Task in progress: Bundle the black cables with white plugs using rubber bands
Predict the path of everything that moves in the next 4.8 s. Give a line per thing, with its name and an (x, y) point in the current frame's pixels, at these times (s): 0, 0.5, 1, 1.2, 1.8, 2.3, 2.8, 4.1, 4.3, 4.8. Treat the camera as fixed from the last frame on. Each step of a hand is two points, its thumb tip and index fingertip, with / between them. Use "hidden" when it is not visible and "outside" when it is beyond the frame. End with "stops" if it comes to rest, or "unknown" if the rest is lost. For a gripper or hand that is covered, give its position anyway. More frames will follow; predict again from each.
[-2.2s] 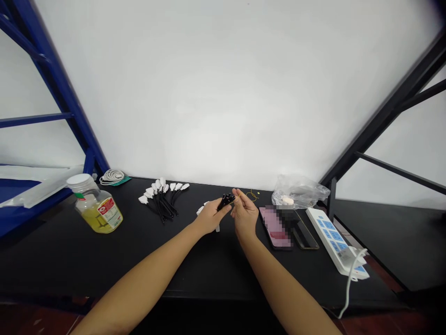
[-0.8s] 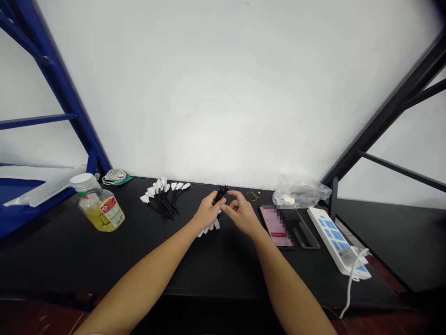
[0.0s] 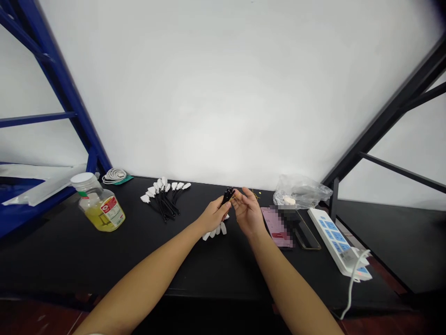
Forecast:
bundle of black cables with white plugs: (222, 207) (227, 209) (226, 211) (225, 213) (225, 214) (219, 212) (222, 211) (226, 196) (229, 200) (234, 195)
yellow rubber band: (232, 200) (238, 196) (239, 198) (243, 199) (237, 203) (234, 205) (223, 205) hidden hidden (226, 207)
left hand: (231, 201)/(228, 209) (234, 208)/(231, 214) (235, 209)/(233, 214) (237, 212)/(233, 216) (236, 212)/(235, 216) (235, 213)/(239, 209) (228, 213)/(228, 197) (211, 201)/(205, 191) (196, 194)/(190, 189) (183, 199)/(183, 193)
right hand: (242, 195)/(241, 189) (237, 197)/(238, 188) (240, 196)/(242, 183) (236, 200)/(243, 183) (229, 208)/(237, 192) (227, 207)/(234, 189) (226, 212)/(232, 192) (232, 204)/(222, 199) (232, 207)/(224, 201) (237, 214)/(233, 205)

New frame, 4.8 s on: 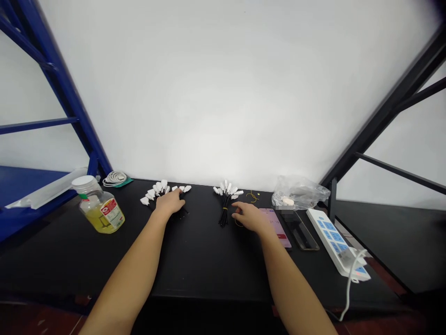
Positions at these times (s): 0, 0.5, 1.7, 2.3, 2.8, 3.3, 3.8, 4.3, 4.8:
bundle of black cables with white plugs: (158, 195) (158, 195) (158, 195) (158, 195) (158, 195) (158, 195) (158, 195) (228, 214) (225, 215)
left hand: (182, 201)/(182, 195) (193, 183)/(198, 189) (184, 185)/(186, 183) (221, 206)/(221, 205) (193, 201)/(199, 198) (201, 196)/(201, 198) (215, 205)/(214, 206) (166, 206)/(167, 204) (187, 204)/(193, 203)
right hand: (235, 215)/(232, 206) (218, 217)/(216, 201) (232, 207)/(231, 210) (217, 215)/(221, 216) (220, 212)/(222, 216) (222, 209)/(223, 214) (220, 212)/(221, 217) (223, 210)/(222, 213) (222, 210)/(222, 213)

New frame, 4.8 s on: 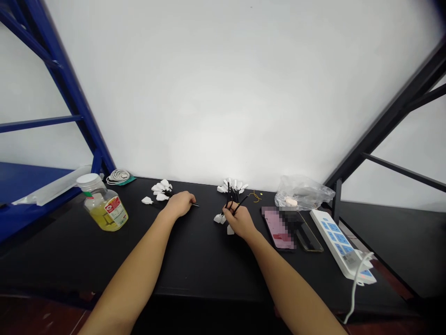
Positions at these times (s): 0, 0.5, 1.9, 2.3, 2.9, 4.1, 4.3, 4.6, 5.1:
left hand: (189, 202)/(196, 202) (222, 199)/(220, 197) (207, 203)/(207, 200) (176, 215)/(175, 208) (188, 211)/(187, 211) (184, 196)/(185, 196) (197, 187)/(196, 186) (226, 209)/(225, 208) (225, 211)/(225, 212)

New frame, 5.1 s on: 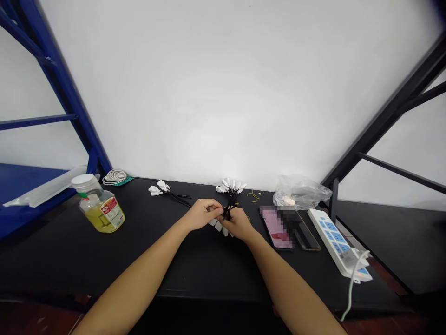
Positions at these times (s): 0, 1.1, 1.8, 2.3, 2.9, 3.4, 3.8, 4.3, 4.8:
left hand: (224, 210)/(223, 212) (204, 192)/(201, 192) (197, 195)/(199, 190) (208, 194)/(209, 191) (211, 201)/(209, 202) (173, 195)/(174, 194) (180, 177)/(182, 176) (224, 207)/(225, 197) (224, 234)/(225, 217)
right hand: (218, 215)/(222, 221) (219, 213)/(217, 213) (220, 213)/(218, 214) (220, 211)/(218, 212) (221, 212)/(218, 213) (220, 214)/(217, 214) (220, 214)/(217, 214) (221, 213)/(221, 216) (220, 223)/(217, 218)

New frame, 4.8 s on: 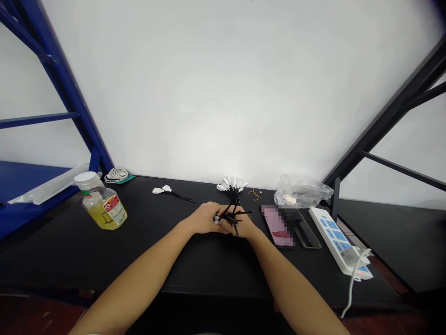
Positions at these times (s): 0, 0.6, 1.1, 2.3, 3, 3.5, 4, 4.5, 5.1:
bundle of black cables with white plugs: (227, 217) (227, 215) (228, 213) (229, 211) (225, 207) (211, 208) (202, 200) (204, 206) (210, 207)
left hand: (225, 233)/(226, 216) (170, 195)/(174, 189) (208, 195)/(206, 196) (190, 189)/(189, 190) (220, 207)/(219, 191) (223, 201)/(223, 201) (206, 184)/(205, 199) (215, 194)/(209, 203) (219, 194)/(211, 211)
right hand: (221, 222)/(218, 217) (220, 212)/(221, 216) (220, 211)/(219, 209) (222, 207)/(223, 209) (218, 199)/(218, 204) (207, 213)/(203, 204) (200, 228)/(209, 197) (202, 238)/(208, 203) (205, 239)/(208, 211)

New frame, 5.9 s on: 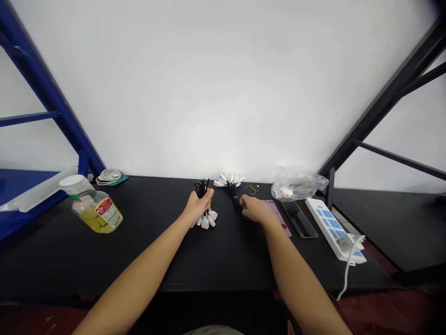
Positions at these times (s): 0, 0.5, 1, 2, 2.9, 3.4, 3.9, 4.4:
bundle of black cables with white plugs: (204, 204) (205, 206) (208, 209) (207, 208) (206, 208) (207, 209) stops
yellow rubber band: (243, 212) (237, 209) (231, 205) (221, 204) (226, 202) (222, 202) (218, 203) hidden
left hand: (214, 188)/(210, 197) (218, 192)/(215, 197) (227, 207)/(223, 199) (218, 195)/(216, 200) (218, 209)/(218, 197) (220, 207)/(220, 199) (217, 207)/(219, 188) (217, 210)/(221, 206)
right hand: (249, 210)/(242, 205) (245, 215)/(240, 211) (229, 199)/(236, 195) (221, 209)/(224, 203) (218, 215)/(223, 197) (216, 206)/(222, 193) (214, 209)/(216, 201) (217, 205)/(223, 200)

